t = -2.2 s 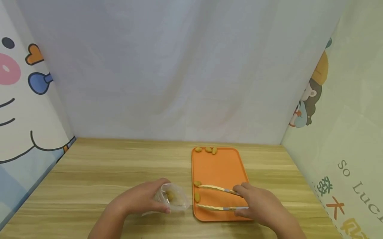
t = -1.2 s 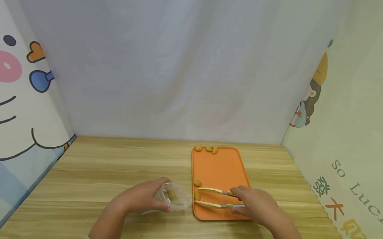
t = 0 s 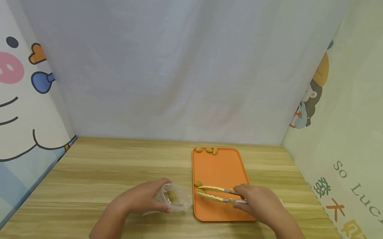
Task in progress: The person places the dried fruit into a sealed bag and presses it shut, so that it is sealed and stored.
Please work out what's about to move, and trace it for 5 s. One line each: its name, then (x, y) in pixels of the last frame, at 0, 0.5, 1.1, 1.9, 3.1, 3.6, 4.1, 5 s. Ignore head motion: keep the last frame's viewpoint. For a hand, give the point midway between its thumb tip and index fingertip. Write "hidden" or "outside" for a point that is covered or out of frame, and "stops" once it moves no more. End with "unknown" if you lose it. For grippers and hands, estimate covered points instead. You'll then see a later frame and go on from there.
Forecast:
yellow-tipped metal tongs: (227, 195) (226, 191) (222, 191) (211, 200) (219, 190) (227, 185) (230, 184) (224, 190)
yellow-brown dried fruit: (202, 191) (200, 184) (195, 186) (182, 196) (177, 199) stops
right hand: (230, 197) (228, 192) (225, 195) (215, 200) (221, 190) (229, 185) (229, 185) (227, 192)

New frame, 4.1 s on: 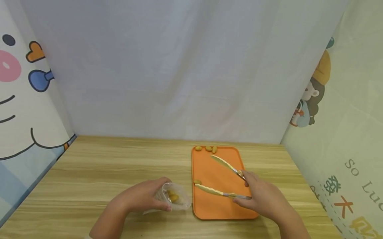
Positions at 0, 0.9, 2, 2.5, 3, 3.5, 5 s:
yellow-tipped metal tongs: (231, 183) (225, 190) (224, 190) (223, 191) (223, 191) (226, 183) (212, 199)
yellow-brown dried fruit: (197, 182) (197, 182) (197, 182) (197, 182) (197, 182) (195, 171) (177, 193)
right hand: (230, 184) (228, 192) (228, 194) (227, 193) (227, 194) (228, 186) (217, 199)

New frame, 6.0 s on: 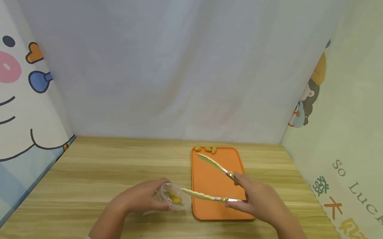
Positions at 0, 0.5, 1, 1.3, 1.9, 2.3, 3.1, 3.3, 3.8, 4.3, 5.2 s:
yellow-tipped metal tongs: (221, 186) (234, 175) (236, 169) (236, 166) (233, 161) (233, 159) (234, 159) (235, 159) (235, 158) (235, 158) (237, 164)
right hand: (224, 186) (235, 180) (237, 169) (237, 164) (234, 160) (233, 158) (234, 159) (235, 158) (235, 158) (236, 159) (237, 167)

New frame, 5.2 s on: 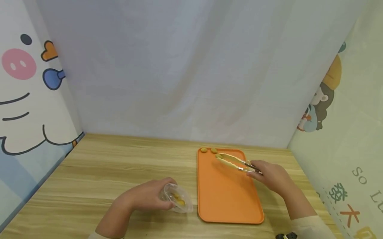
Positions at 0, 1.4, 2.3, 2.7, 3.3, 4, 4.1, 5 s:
yellow-tipped metal tongs: (243, 167) (218, 194) (212, 198) (218, 195) (235, 179) (240, 162) (238, 161) (230, 163)
yellow-brown dried fruit: (219, 156) (186, 191) (178, 196) hidden hidden hidden hidden hidden
right hand: (244, 170) (221, 193) (216, 195) (222, 192) (236, 178) (239, 164) (238, 161) (231, 168)

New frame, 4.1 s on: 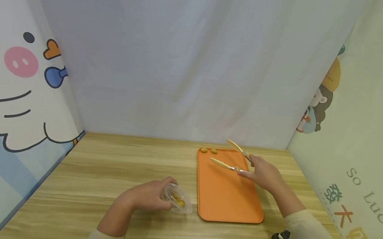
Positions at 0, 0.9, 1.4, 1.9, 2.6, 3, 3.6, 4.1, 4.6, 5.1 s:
yellow-tipped metal tongs: (238, 161) (230, 163) (229, 162) (229, 162) (233, 163) (237, 165) (236, 173) (231, 187) (222, 198) (218, 201)
yellow-brown dried fruit: (214, 151) (214, 151) (214, 151) (214, 150) (215, 149) (215, 148) (209, 155) (199, 175) (188, 191) (183, 196)
right hand: (238, 161) (231, 168) (230, 167) (230, 166) (234, 169) (238, 172) (239, 178) (234, 189) (227, 198) (222, 200)

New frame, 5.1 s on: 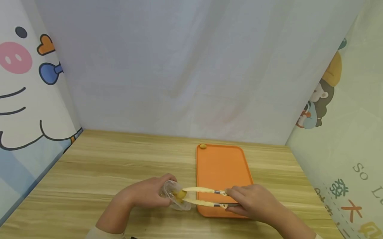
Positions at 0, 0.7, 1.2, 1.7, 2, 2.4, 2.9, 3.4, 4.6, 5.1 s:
yellow-tipped metal tongs: (217, 199) (213, 199) (214, 196) (222, 184) (226, 176) (231, 161) (230, 155) (225, 156) (219, 156) (218, 156)
right hand: (221, 197) (217, 197) (218, 194) (225, 184) (229, 176) (232, 166) (231, 159) (228, 163) (221, 161) (220, 161)

